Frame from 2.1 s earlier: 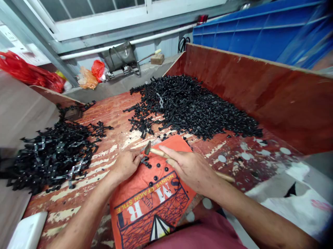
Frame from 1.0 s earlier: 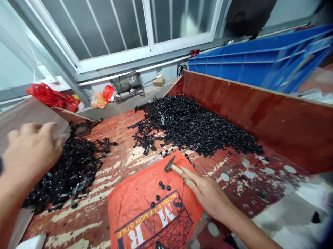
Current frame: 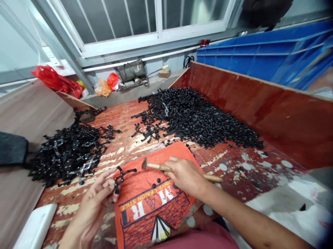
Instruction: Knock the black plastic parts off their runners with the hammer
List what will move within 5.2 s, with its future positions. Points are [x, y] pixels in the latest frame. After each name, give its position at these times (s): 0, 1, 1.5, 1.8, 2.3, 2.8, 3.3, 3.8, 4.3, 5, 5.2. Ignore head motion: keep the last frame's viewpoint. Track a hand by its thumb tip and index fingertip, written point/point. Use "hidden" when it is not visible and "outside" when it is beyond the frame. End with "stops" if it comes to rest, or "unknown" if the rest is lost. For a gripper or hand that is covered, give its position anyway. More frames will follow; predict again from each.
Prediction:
small wooden-handled hammer with green head: [164, 168] [159, 164] [157, 163] [152, 167] [181, 170] [178, 171] [173, 171] [172, 171] [172, 171] [168, 172] [168, 171]
black plastic runner: [120, 178] [150, 183] [149, 183] [143, 195] [140, 175] [141, 176] stops
left hand: [118, 183]/[116, 168] [144, 192]/[138, 171] [144, 187]/[141, 173] [145, 184]/[146, 191] [144, 170]/[143, 180] [147, 170]/[142, 182] stops
right hand: [171, 171]/[171, 174] [156, 175]/[153, 175] [156, 176]/[155, 176] [155, 180]/[152, 179] [183, 176]/[179, 176] [182, 174]/[171, 166] [178, 173]/[167, 162] [176, 174]/[165, 163] [176, 174]/[165, 164] [172, 174]/[162, 164] [173, 175]/[164, 161]

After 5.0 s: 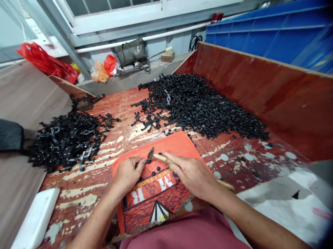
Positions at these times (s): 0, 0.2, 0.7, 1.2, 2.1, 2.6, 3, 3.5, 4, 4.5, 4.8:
small wooden-handled hammer with green head: [168, 160] [168, 160] [172, 154] [168, 165] [168, 161] [166, 163] [168, 155] [176, 152] [176, 155] [174, 154] [173, 153]
black plastic runner: [139, 166] [140, 166] [138, 170] [139, 173] [139, 170] [139, 174] [140, 173] [133, 175] [145, 170] [140, 176] [137, 181]
left hand: [144, 160]/[139, 171] [144, 160]/[139, 171] [140, 158]/[139, 170] [143, 159]/[143, 170] [144, 161]/[139, 173] [144, 162]/[140, 173] [144, 162]/[139, 174] [140, 160]/[140, 171] [149, 161]/[147, 172] [144, 160]/[145, 172] [145, 165]/[146, 177]
right hand: [172, 163]/[161, 153] [173, 164]/[163, 150] [174, 158]/[163, 146] [170, 168]/[163, 155] [171, 165]/[161, 153] [168, 166]/[160, 153] [169, 163]/[162, 147] [179, 155]/[169, 141] [179, 159]/[169, 148] [177, 159]/[170, 157] [174, 160]/[172, 162]

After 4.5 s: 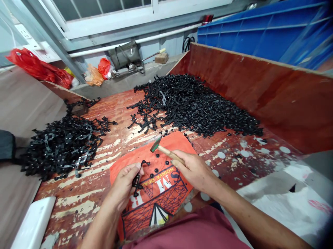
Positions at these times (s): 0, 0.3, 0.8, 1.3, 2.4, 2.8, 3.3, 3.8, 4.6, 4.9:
small wooden-handled hammer with green head: [171, 155] [170, 154] [155, 159] [154, 160] [146, 158] [148, 162] [166, 159] [164, 166] [163, 162] [163, 163]
black plastic runner: [138, 179] [135, 185] [138, 188] [134, 192] [141, 178] [142, 180] [139, 173] [139, 177] stops
left hand: [141, 163]/[143, 175] [142, 168]/[143, 180] [146, 172]/[146, 184] [145, 174]/[142, 189] [144, 165]/[142, 177] [143, 167]/[145, 173] [144, 165]/[144, 174] [142, 164]/[141, 176] [141, 168]/[142, 176] [141, 167]/[142, 176]
right hand: [174, 160]/[167, 158] [171, 161]/[169, 163] [151, 176]/[159, 172] [154, 175]/[158, 174] [147, 166]/[150, 167] [149, 165]/[149, 166] [166, 162]/[158, 151] [171, 172]/[158, 159] [170, 169]/[158, 154] [171, 170]/[158, 155]

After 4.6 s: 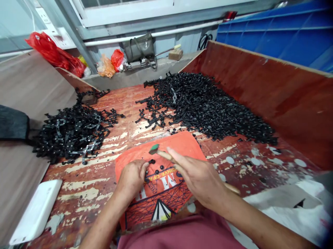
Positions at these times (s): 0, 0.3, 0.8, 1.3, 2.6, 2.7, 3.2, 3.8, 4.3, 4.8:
small wooden-handled hammer with green head: [172, 159] [172, 160] [180, 150] [161, 159] [184, 169] [185, 169] [186, 169] [179, 174] [177, 175] [174, 176]
black plastic runner: [146, 171] [146, 170] [145, 169] [154, 171] [145, 175] [144, 173] [144, 172] [150, 173] [150, 175] [147, 175]
left hand: [147, 162]/[147, 170] [147, 161]/[147, 169] [147, 158]/[149, 166] [158, 175]/[148, 156] [156, 172]/[147, 181] [155, 171]/[144, 181] [155, 171]/[144, 180] [158, 171]/[148, 177] [156, 171]/[144, 179] [143, 168]/[140, 160]
right hand: [178, 166]/[167, 150] [178, 167]/[167, 151] [178, 161]/[174, 159] [162, 170]/[161, 171] [188, 173]/[181, 174] [189, 174]/[182, 175] [190, 175]/[184, 175] [183, 178]/[173, 167] [185, 178]/[174, 165] [178, 181]/[169, 167]

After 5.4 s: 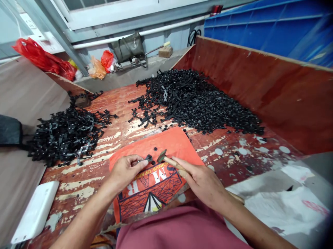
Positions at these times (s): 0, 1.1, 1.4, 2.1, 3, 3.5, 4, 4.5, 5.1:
small wooden-handled hammer with green head: [177, 165] [167, 157] [173, 162] [173, 162] [170, 165] [175, 161] [174, 162] [167, 164] [168, 161]
black plastic runner: [142, 162] [137, 172] [143, 169] [146, 167] [147, 168] [140, 166] [144, 169] stops
right hand: [182, 169]/[170, 156] [169, 164]/[163, 162] [176, 168]/[170, 166] [177, 168]/[169, 163] [175, 168]/[166, 156] [179, 163]/[168, 153] [178, 164]/[168, 154] [171, 169]/[162, 158] [170, 169]/[162, 155]

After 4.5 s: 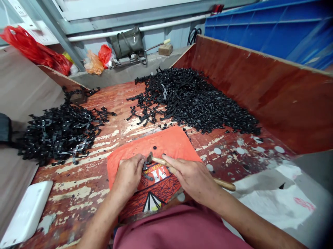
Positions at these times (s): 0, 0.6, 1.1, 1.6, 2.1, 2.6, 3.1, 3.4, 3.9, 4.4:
small wooden-handled hammer with green head: [168, 163] [169, 160] [181, 151] [182, 158] [182, 157] [182, 157] [173, 151] [174, 145] [170, 148] [170, 153]
black plastic runner: [145, 169] [145, 169] [138, 148] [146, 141] [146, 141] [147, 142] [144, 142] [145, 142] [145, 142] hidden
left hand: [144, 159]/[145, 167] [143, 161]/[142, 163] [146, 146]/[143, 141] [149, 139]/[149, 131] [151, 143]/[151, 142] [152, 143]/[152, 142] [147, 141]/[152, 138] [147, 141]/[152, 138] [148, 142]/[153, 136] [43, 121]/[19, 109]
right hand: [172, 168]/[163, 157] [171, 168]/[163, 154] [187, 157]/[178, 144] [186, 161]/[178, 149] [185, 161]/[176, 149] [185, 161]/[177, 149] [176, 154]/[168, 144] [178, 151]/[170, 138] [174, 152]/[166, 140] [175, 157]/[170, 156]

